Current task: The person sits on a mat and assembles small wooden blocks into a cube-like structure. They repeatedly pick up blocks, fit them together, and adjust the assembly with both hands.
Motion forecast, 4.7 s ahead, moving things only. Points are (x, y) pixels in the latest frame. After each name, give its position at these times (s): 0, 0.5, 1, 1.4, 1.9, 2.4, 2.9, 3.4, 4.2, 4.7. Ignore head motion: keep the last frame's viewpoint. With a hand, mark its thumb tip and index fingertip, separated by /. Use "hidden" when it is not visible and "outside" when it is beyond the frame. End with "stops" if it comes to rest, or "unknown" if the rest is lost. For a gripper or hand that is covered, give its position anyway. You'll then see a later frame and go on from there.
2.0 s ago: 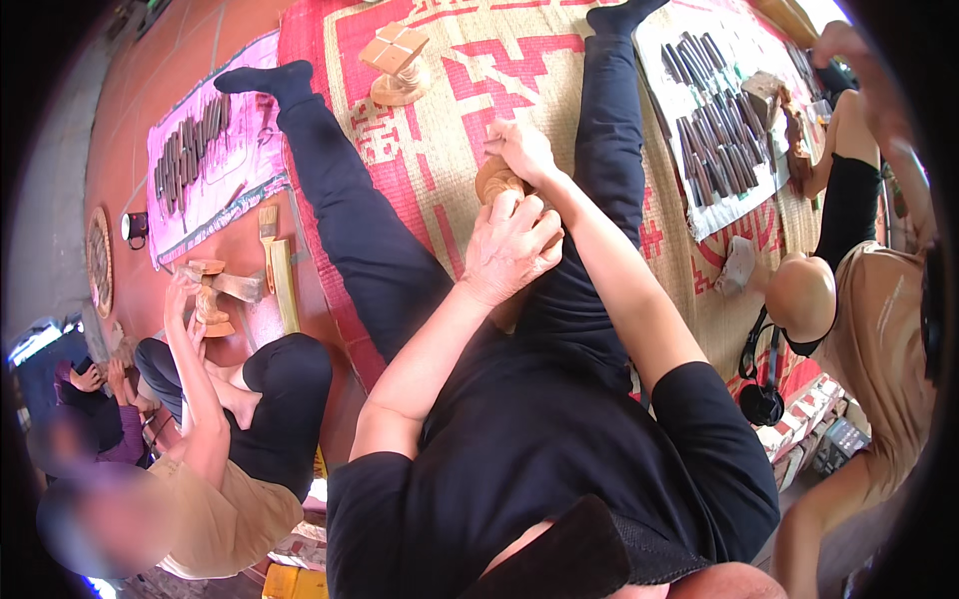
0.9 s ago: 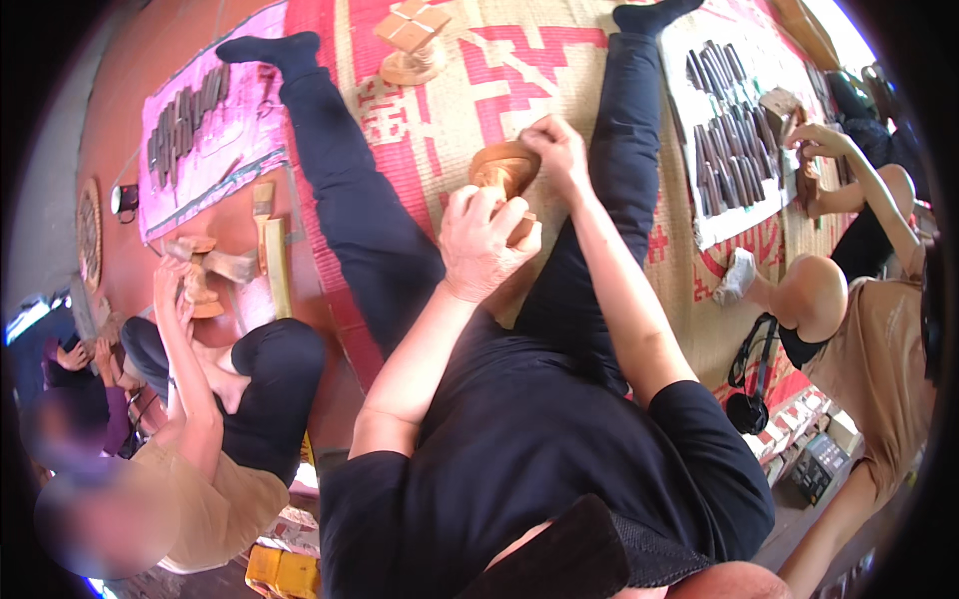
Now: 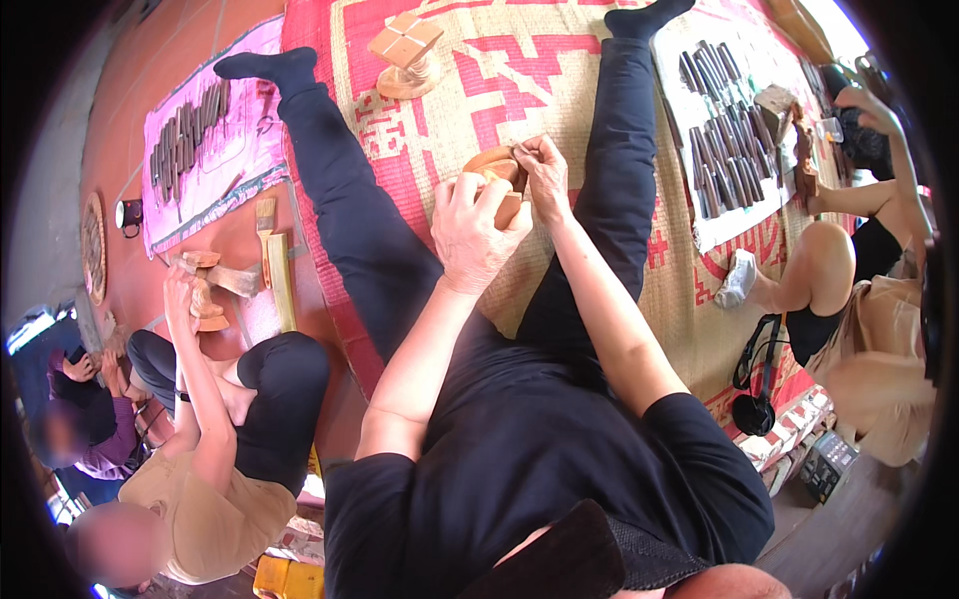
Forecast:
small folded piece of sandpaper: (518, 151) (508, 150) (519, 151) (509, 134) (507, 135) (489, 145) (505, 134) (517, 137) (522, 138) hidden
left hand: (517, 205)/(506, 189) (489, 197)/(472, 185) (479, 189)/(461, 177) (483, 191)/(466, 180) (479, 194)/(463, 181) (485, 187)/(468, 176) (493, 194)/(477, 180) (499, 210)/(485, 197) (522, 222)/(511, 208) (520, 211)/(504, 202)
right hand: (517, 151)/(518, 153) (507, 147)/(509, 151) (518, 140)/(517, 143) (505, 129)/(508, 133) (501, 132)/(504, 133) (484, 141)/(490, 139) (500, 137)/(505, 138) (510, 132)/(515, 133) (517, 137)/(523, 136) (501, 141)/(510, 140)

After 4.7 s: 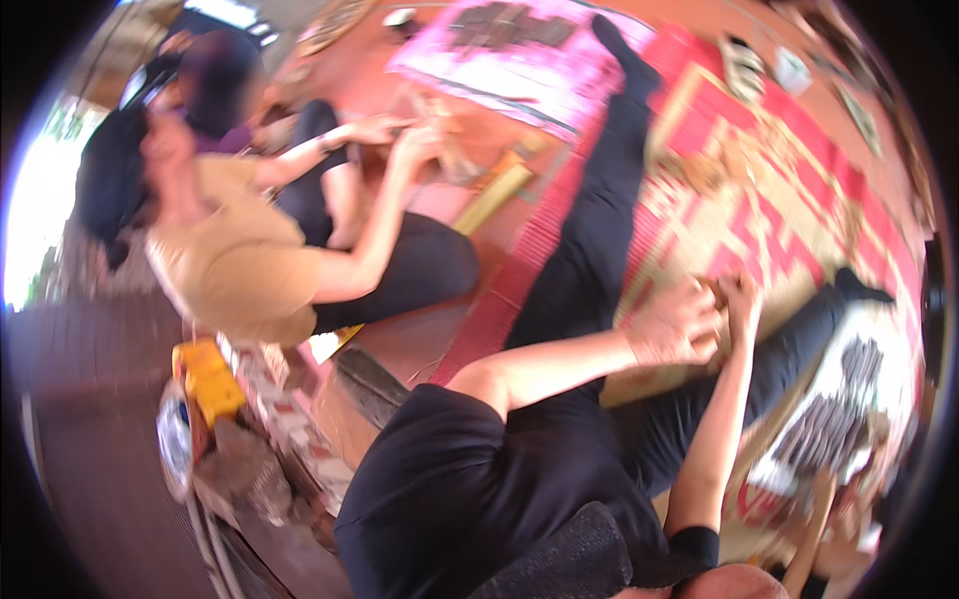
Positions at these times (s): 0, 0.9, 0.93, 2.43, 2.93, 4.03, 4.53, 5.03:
carved wooden stand with square top: (707, 317) (709, 324) (708, 322) (703, 325) (702, 320) (712, 295) stops
left hand: (710, 338)/(709, 324) (716, 357)/(718, 339) (717, 357)/(718, 338) (716, 377)/(716, 365) (718, 369)/(716, 357) (736, 202)/(744, 153) unknown
right hand: (718, 278)/(723, 284) (714, 279)/(715, 282) (715, 279)/(716, 282) (719, 283)/(718, 283) (720, 285)/(721, 288) (741, 301)/(740, 298) (738, 305)/(736, 307) (731, 298)/(729, 301)

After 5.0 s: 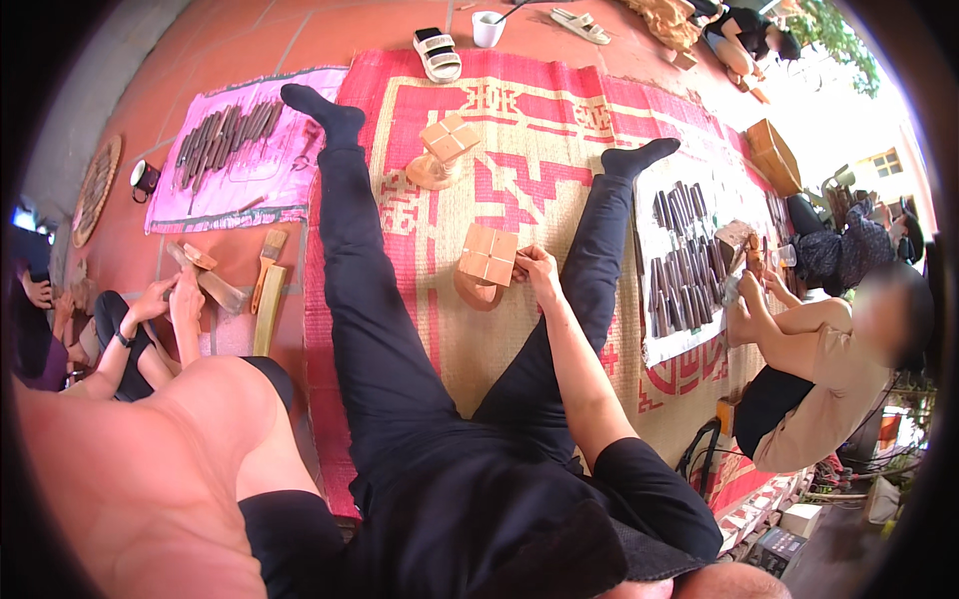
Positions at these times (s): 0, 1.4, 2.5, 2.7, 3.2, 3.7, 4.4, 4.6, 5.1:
carved wooden stand with square top: (484, 268) (484, 268) (490, 268) (472, 275) (465, 287) (470, 283) (472, 283) (474, 279) (479, 280)
small folded piece of sandpaper: (521, 262) (522, 262) (521, 266) (518, 265) (517, 263) (490, 261) (493, 259) (499, 243) (513, 241)
right hand: (517, 254)/(517, 258) (516, 255)/(515, 257) (520, 262)/(518, 265) (516, 260)/(516, 264) (516, 256)/(515, 263) (492, 253)/(497, 253) (494, 254)/(501, 255) (497, 244)/(503, 246) (508, 232)/(514, 236)

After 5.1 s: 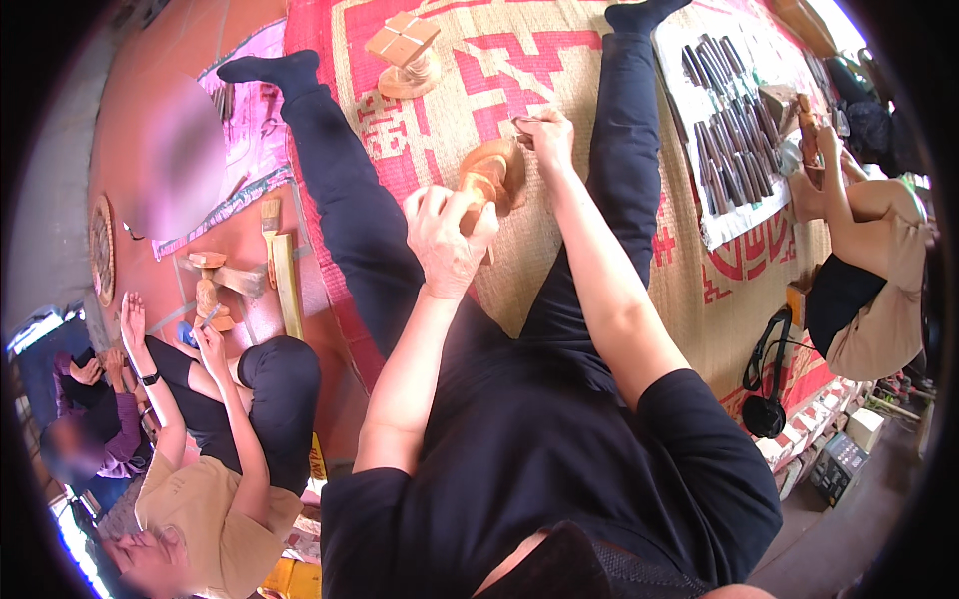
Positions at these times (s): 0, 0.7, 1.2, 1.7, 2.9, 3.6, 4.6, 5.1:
carved wooden stand with square top: (484, 184) (519, 162) (535, 148) (535, 146) (538, 142) (522, 157) (526, 193) (533, 194)
left hand: (489, 205)/(475, 203) (519, 193)/(497, 193) (536, 188)/(517, 185) (540, 196)/(522, 191) (554, 190)/(535, 187) (561, 186)/(543, 185) (564, 245)/(553, 241) (573, 252)/(565, 251)
right hand: (512, 118)/(521, 121) (504, 126)/(514, 126) (522, 121)/(533, 126) (513, 115)/(520, 115) (520, 120)/(525, 123) (503, 142)/(510, 138) (515, 131)/(527, 130) (522, 137)/(530, 137)

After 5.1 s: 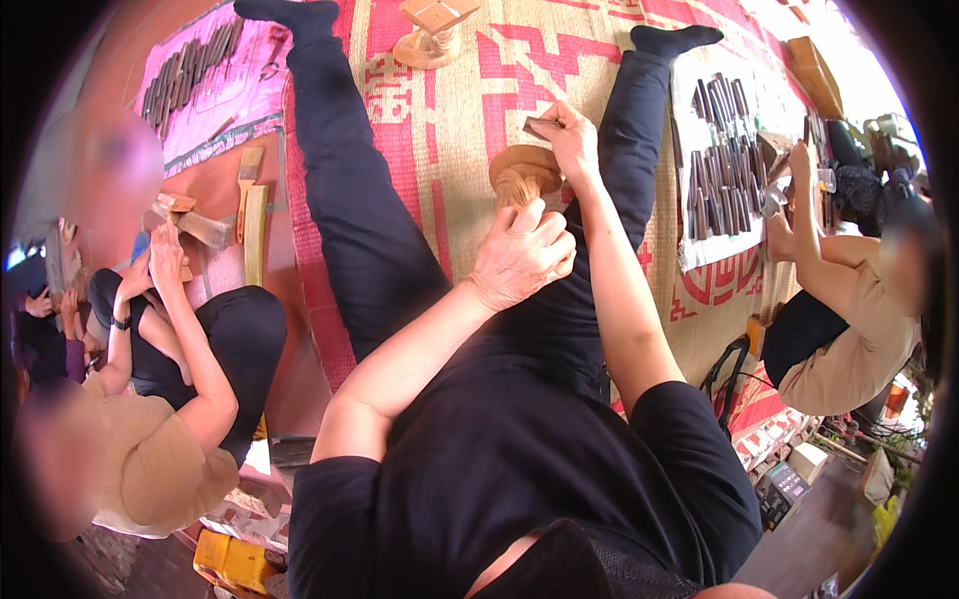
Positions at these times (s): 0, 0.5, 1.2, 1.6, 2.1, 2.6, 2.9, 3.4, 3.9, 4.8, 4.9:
carved wooden stand with square top: (523, 186) (518, 183) (521, 173) (520, 170) (509, 166) (511, 164) (512, 162) (512, 164) (524, 158) (515, 152) (513, 153)
small folded piece of sandpaper: (538, 127) (490, 148) (486, 124) (500, 120) (488, 128) (498, 126) (495, 119) (501, 122) (515, 116) (529, 124) (528, 125)
left hand: (564, 246)/(557, 244) (552, 227)/(537, 223) (549, 221)/(533, 215) (533, 208)/(521, 205) (530, 191)/(514, 189) (528, 187)/(515, 184) (522, 185)/(510, 182) (519, 179)/(507, 176) (526, 181)/(515, 175) (516, 160)/(504, 156) (514, 161)/(502, 157)
right hand: (526, 129)/(533, 129) (486, 143)/(494, 137) (480, 132)/(493, 127) (493, 126)/(509, 123) (484, 129)/(497, 126) (490, 127)/(504, 125) (489, 121)/(503, 120) (490, 126)/(502, 123) (510, 123)/(522, 125) (525, 119)/(529, 124) (523, 119)/(529, 124)

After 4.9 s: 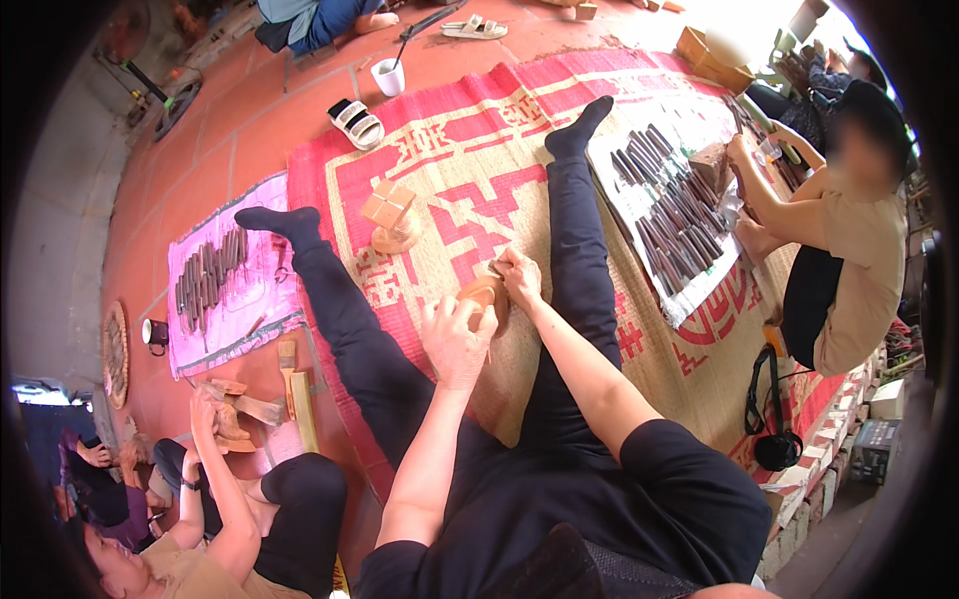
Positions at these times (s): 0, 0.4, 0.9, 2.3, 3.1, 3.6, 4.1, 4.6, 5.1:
carved wooden stand with square top: (481, 304) (478, 299) (479, 312) (458, 307) (471, 303) (467, 304) (462, 306) (458, 306) (453, 309)
small folded piece of sandpaper: (498, 268) (494, 266) (500, 273) (492, 284) (491, 271) (488, 268) (490, 275) (491, 281) (478, 289)
left hand: (484, 310)/(474, 310) (476, 306)/(466, 307) (477, 314)/(467, 314) (434, 285)/(422, 290) (448, 301)/(437, 302) (445, 306)/(434, 308) (439, 302)/(430, 304) (432, 297)/(422, 300) (428, 302)/(419, 305)
right hand: (492, 265)/(498, 267) (492, 262)/(495, 265) (500, 265)/(502, 267) (487, 280)/(492, 282) (485, 266)/(493, 273) (483, 263)/(489, 267) (486, 263)/(494, 267) (485, 272)/(496, 278) (469, 285)/(478, 287)

